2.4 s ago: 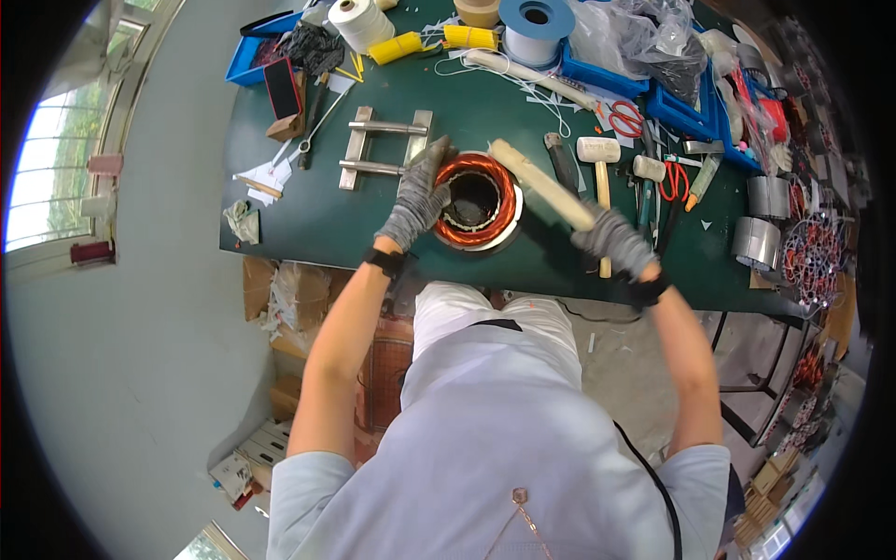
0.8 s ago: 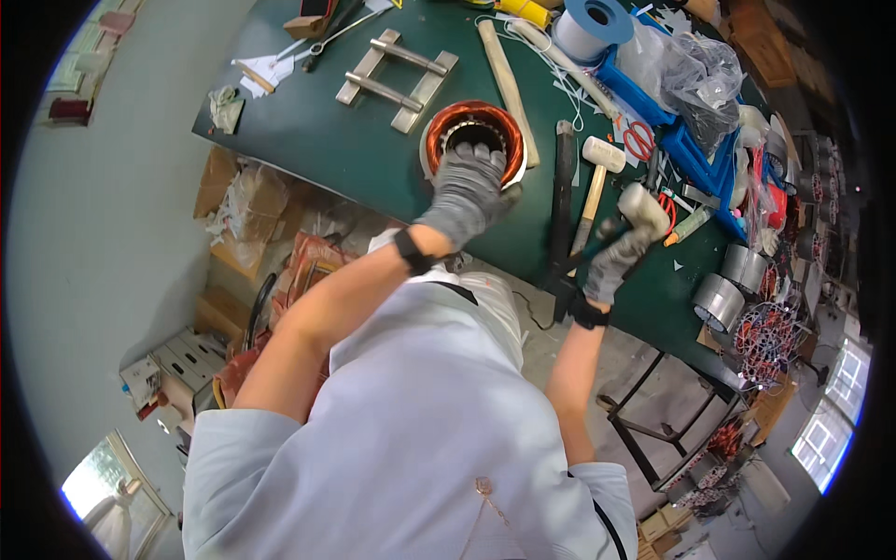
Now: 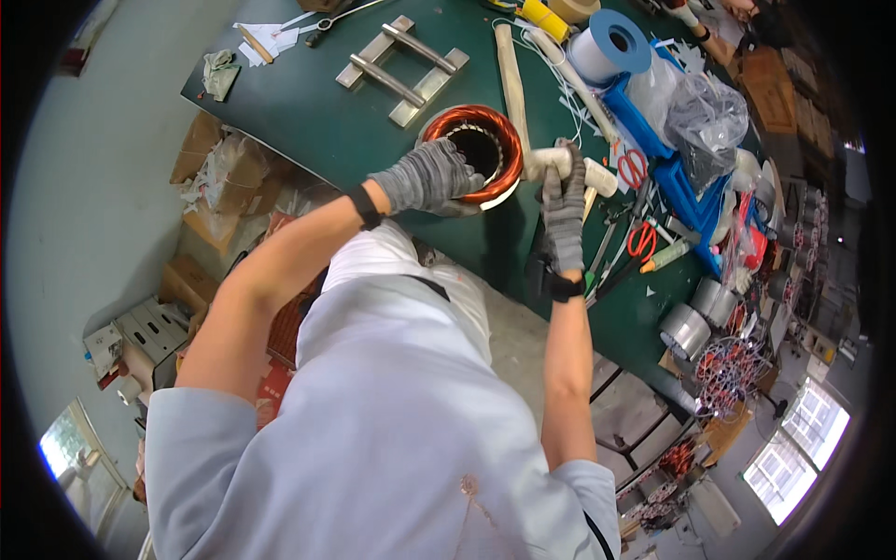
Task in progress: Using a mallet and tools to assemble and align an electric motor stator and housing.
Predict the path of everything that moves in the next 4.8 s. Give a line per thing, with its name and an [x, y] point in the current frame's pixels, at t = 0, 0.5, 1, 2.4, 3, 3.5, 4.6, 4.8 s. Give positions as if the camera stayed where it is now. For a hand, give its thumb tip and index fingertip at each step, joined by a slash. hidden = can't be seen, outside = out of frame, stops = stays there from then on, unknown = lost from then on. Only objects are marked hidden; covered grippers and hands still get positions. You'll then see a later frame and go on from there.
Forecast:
motor stator with copper windings: [470, 155] [469, 155] [467, 152] [466, 156] [445, 163] [454, 156] [445, 162] [461, 167]
pale wooden stick: [512, 92] [512, 92] [512, 92] [512, 92] [505, 95] [550, 159] [508, 192] [563, 177]
small mallet with dark teal handle: [550, 179] [600, 210] [551, 196] [570, 171] [625, 220] stops
left hand: [473, 209]/[465, 182] [493, 206]/[484, 180] [502, 206]/[489, 177] [490, 207]/[480, 184] [484, 208]/[478, 180] [477, 175]/[488, 148] [448, 179]/[468, 171] [445, 142]/[447, 111]
right hand: [555, 173]/[577, 151] [565, 196]/[597, 178] [552, 201]/[591, 187] [557, 171]/[591, 136] [525, 138]/[548, 130] [538, 192]/[545, 175] [504, 226]/[502, 233] [545, 219]/[552, 219]

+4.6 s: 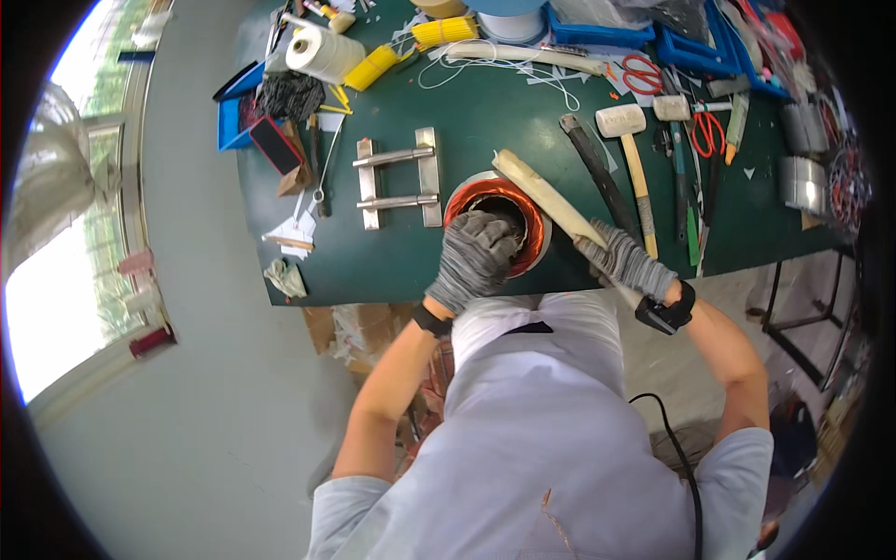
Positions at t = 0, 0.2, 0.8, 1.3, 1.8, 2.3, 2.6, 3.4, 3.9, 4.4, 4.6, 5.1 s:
motor stator with copper windings: [497, 224] [511, 217] [521, 223] [521, 223] [525, 226] [514, 227] [506, 227] [502, 229] [504, 227] [505, 220] stops
pale wooden stick: [560, 213] [589, 161] [484, 111] [491, 96] [480, 92] [436, 50] [426, 45] stops
metal stand with two rods: [398, 179] [398, 179] [401, 179] [354, 170] stops
curved white wrapped stick: [525, 55] [525, 55] [525, 55] [525, 55] [525, 55] [525, 55] [525, 55] [525, 55] [525, 55] [525, 55] [516, 62] [511, 80]
left hand: [502, 250]/[511, 232] [477, 221]/[455, 199] [451, 215]/[450, 204] [426, 175]/[419, 160] [498, 216]/[490, 186] [488, 214]/[485, 185] [480, 214]/[477, 188] [473, 219]/[466, 192] [476, 225]/[474, 198] [472, 144]/[472, 117] [520, 93]/[518, 59] [544, 103]/[548, 82]
right hand: [578, 246]/[585, 245] [606, 213]/[616, 200] [516, 136]/[521, 112] [655, 229]/[664, 217] [539, 137]/[545, 104] [455, 88]/[466, 82] [541, 123]/[554, 90] [626, 126]/[638, 108] [615, 70]/[617, 68] [591, 109]/[596, 79] [610, 96]/[617, 74] [585, 99]/[598, 81]

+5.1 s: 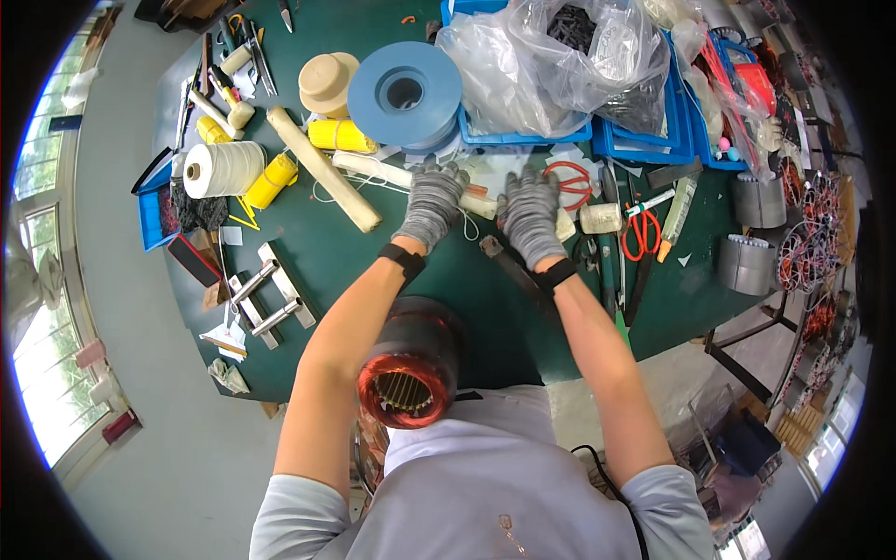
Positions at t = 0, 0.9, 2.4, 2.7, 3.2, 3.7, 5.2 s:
curved white wrapped stick: [417, 182] [390, 163] [402, 157] [405, 158] [394, 140] [385, 128] [409, 136]
pile of white paper scraps: [507, 171] [461, 207] [461, 207] [428, 244] [418, 246] [409, 248] [417, 246]
left hand: [455, 204]/[460, 177] [400, 186]/[393, 152] [401, 177]/[401, 143] [406, 177]/[404, 143] [394, 160]/[390, 128] [388, 150]/[381, 120] [414, 156]/[414, 124]
right hand: [499, 199]/[516, 173] [525, 170]/[547, 151] [574, 187]/[580, 166] [465, 212]/[465, 184] [434, 221]/[441, 184] [422, 249]/[430, 214] [448, 229]/[443, 198]

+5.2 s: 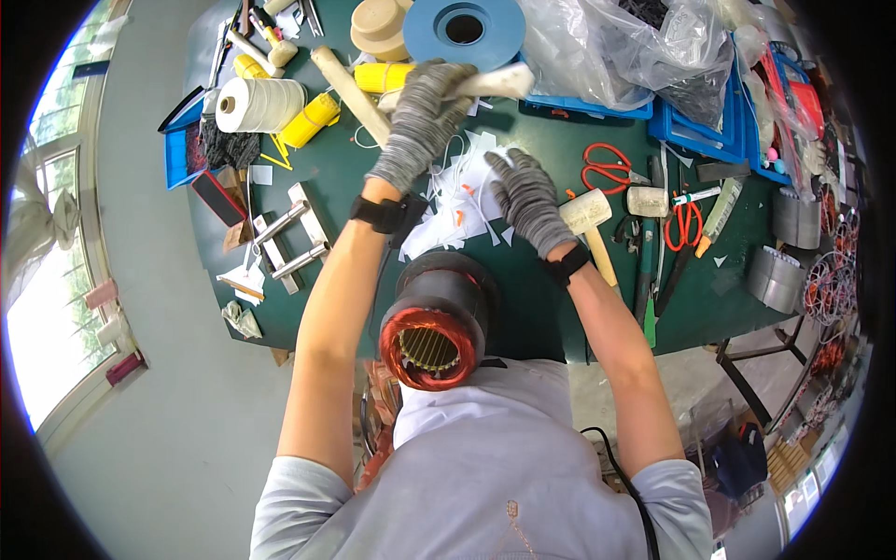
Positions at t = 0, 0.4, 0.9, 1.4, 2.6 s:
curved white wrapped stick: [462, 87] [478, 120] stops
pile of white paper scraps: [459, 199] [468, 196] [458, 191] [391, 216] [383, 220]
thin white sleeving tube: [482, 210] [511, 151] [604, 129] [692, 142] hidden
left hand: [467, 106]/[471, 73] [453, 179]/[464, 157] [458, 236]/[483, 209] [426, 247]/[450, 223] [362, 387]/[336, 376]
right hand: [490, 187]/[489, 155] [517, 177]/[517, 168] [625, 162]/[623, 151] [696, 180]/[698, 173] [576, 302]/[571, 292]

